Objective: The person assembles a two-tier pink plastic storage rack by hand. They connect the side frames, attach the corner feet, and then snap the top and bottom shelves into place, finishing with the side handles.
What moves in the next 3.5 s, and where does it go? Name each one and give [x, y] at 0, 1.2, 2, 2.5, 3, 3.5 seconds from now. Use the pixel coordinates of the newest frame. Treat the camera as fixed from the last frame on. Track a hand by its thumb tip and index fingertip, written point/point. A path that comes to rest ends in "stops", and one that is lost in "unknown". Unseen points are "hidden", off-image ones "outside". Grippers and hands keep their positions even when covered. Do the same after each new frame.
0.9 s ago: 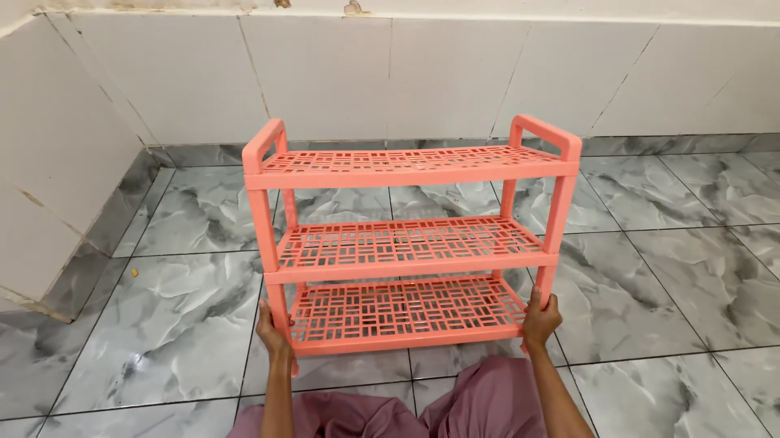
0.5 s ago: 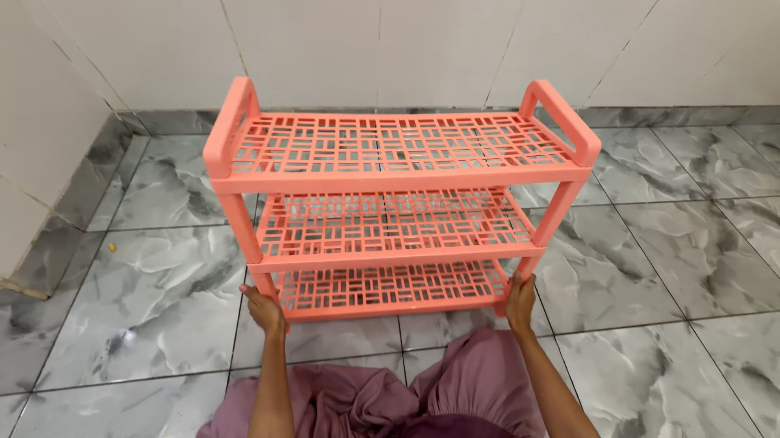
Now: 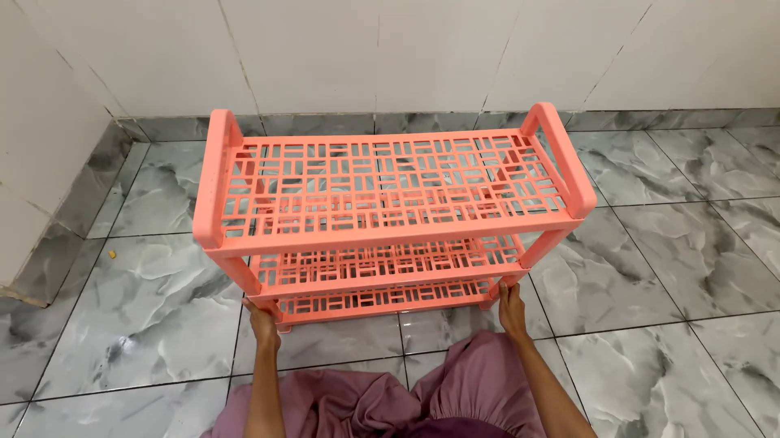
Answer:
left hand: [242, 299]/[262, 293] [375, 278]/[359, 249] [363, 277]/[357, 260] [364, 261]/[360, 231] [272, 262]/[262, 238] [272, 261]/[262, 238]
right hand: [503, 280]/[502, 285] [419, 269]/[429, 242] [427, 277]/[430, 257] [397, 262]/[399, 225] [521, 237]/[533, 208] [526, 229]/[540, 195]

